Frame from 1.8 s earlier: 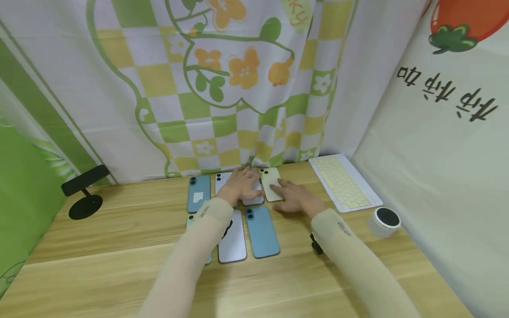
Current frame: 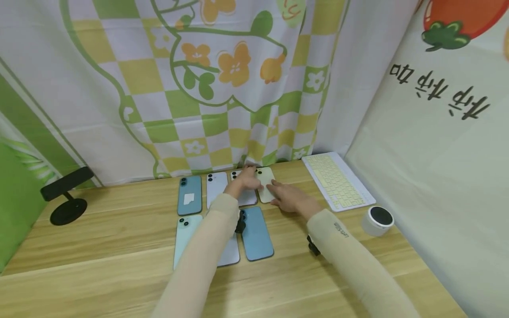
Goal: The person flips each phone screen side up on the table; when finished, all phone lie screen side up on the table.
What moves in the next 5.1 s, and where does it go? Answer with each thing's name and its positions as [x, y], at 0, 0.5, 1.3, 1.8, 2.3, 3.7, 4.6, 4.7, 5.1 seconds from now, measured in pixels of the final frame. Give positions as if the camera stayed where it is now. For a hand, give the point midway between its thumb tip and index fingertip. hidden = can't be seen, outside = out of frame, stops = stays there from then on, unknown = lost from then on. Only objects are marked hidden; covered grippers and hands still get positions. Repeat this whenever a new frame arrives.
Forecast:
left hand: [262, 175] [260, 171] [260, 174] [262, 174] [265, 173] [276, 186] unknown
right hand: [272, 192] [273, 191] [274, 189] [272, 184] [273, 179] [286, 181] [293, 179] stops

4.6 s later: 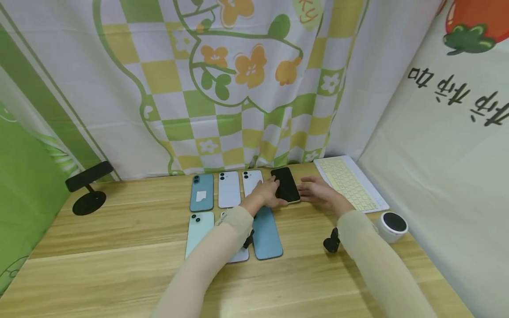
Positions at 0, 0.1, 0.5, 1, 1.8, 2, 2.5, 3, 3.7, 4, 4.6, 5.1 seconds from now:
right hand: [304, 181] [304, 181] [301, 179] [281, 175] [256, 195] [257, 194] [257, 194] [258, 192] [258, 189] [256, 184] stops

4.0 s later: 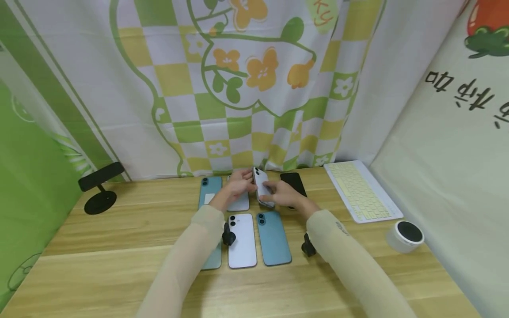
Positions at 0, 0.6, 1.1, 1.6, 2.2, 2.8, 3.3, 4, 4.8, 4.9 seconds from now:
left hand: [258, 177] [264, 176] [264, 176] [267, 178] [270, 189] unknown
right hand: [265, 187] [266, 185] [265, 185] [268, 182] [277, 184] [277, 186] [276, 186] [246, 198] [242, 200] [242, 200]

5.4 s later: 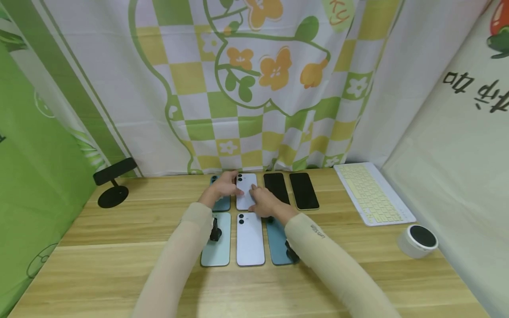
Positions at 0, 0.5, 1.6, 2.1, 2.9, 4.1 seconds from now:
left hand: [245, 180] [245, 176] [247, 175] [253, 178] [252, 186] [252, 190]
right hand: [252, 198] [253, 196] [250, 185] [254, 183] [260, 185] [258, 188]

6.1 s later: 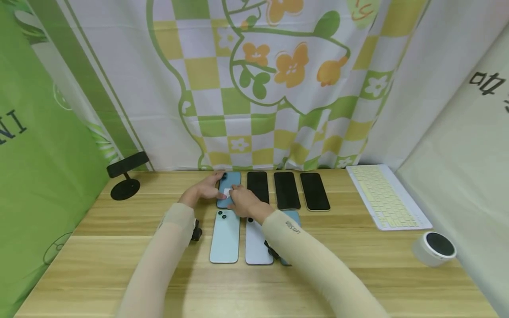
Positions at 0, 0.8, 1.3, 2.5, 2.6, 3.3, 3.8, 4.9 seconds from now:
right hand: [231, 198] [233, 196] [234, 193] [229, 182] [230, 182] [238, 185] [237, 187] [234, 190]

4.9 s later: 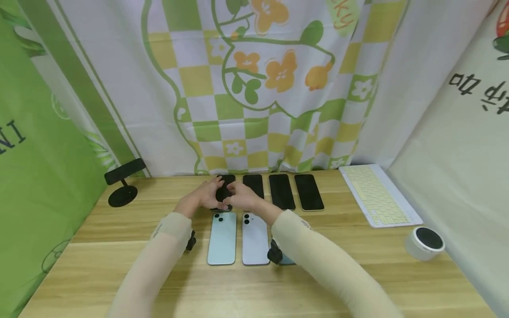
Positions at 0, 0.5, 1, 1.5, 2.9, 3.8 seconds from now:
left hand: [231, 191] [263, 215] [278, 230] [280, 231] [278, 213] [286, 225]
right hand: [230, 192] [268, 222] [286, 247] [287, 248] [288, 242] [290, 226]

